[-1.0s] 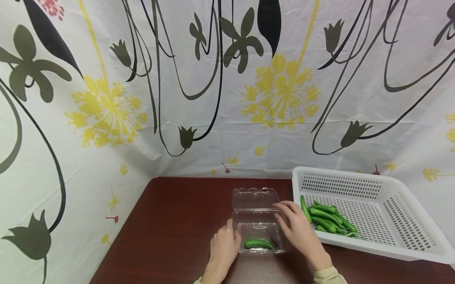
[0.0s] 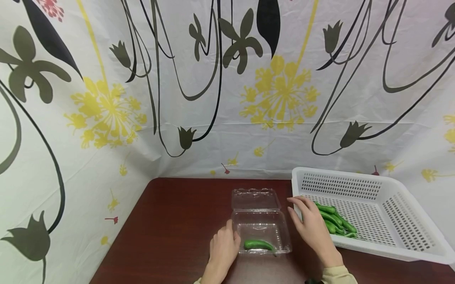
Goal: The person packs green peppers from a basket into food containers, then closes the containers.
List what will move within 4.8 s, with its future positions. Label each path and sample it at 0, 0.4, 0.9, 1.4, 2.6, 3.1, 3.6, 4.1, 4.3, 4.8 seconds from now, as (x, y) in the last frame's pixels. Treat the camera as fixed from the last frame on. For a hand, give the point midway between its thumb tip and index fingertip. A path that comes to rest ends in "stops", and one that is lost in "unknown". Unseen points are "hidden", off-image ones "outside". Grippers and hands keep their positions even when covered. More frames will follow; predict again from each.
right hand: (293, 204) (299, 203) (306, 202) (312, 206) (310, 211) (311, 210) (312, 209) (311, 210) stops

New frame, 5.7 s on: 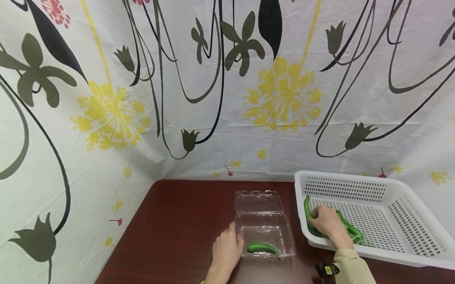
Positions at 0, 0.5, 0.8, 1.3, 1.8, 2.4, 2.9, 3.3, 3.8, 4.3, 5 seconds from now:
curved green pepper: (308, 211) (308, 206) (309, 204) (309, 201) (309, 198) (306, 197) (301, 198) (299, 198) (294, 200) (288, 202) (279, 207)
right hand: (316, 220) (315, 215) (316, 212) (316, 209) (316, 206) (314, 203) (309, 205) (306, 206) (302, 207) (296, 208) (289, 213)

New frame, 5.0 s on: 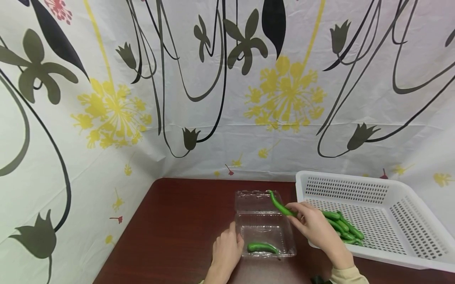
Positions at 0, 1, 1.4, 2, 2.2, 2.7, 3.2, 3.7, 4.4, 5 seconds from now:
curved green pepper: (280, 207) (272, 216) (268, 220) (266, 223) (264, 225) (262, 229) (259, 234) (258, 238) stops
right hand: (290, 213) (283, 221) (279, 224) (277, 228) (276, 229) (273, 233) (271, 239) (270, 241) stops

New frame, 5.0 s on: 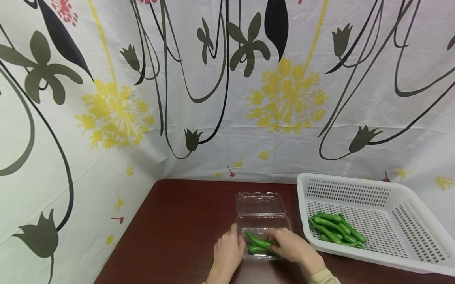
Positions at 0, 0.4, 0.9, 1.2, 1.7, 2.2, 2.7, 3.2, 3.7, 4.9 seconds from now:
right hand: (271, 246) (271, 244) (270, 242) (270, 243) (268, 245) (267, 250) (267, 249) (269, 237) (273, 224) (287, 214)

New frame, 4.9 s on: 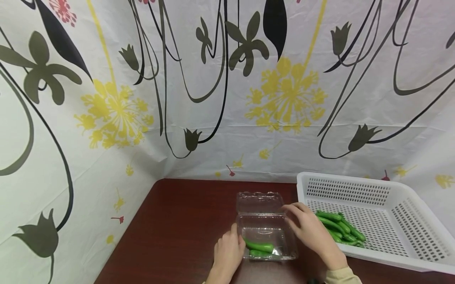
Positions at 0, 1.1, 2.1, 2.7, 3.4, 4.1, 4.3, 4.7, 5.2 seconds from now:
right hand: (287, 213) (300, 209) (307, 210) (311, 210) (315, 211) (320, 212) (322, 213) (323, 215) (324, 218)

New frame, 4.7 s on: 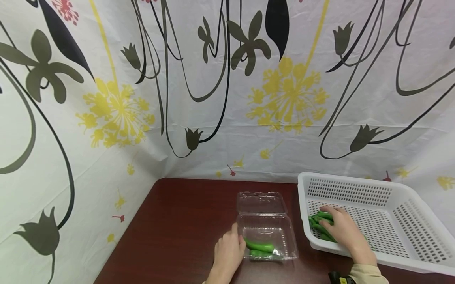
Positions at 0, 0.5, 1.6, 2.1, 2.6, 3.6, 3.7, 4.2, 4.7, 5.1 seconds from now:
green pepper with thin stem: (326, 222) (326, 222) (328, 223) hidden hidden (329, 210) (328, 209) (322, 209) (315, 210) (311, 210)
right hand: (324, 215) (325, 219) (335, 226) unknown

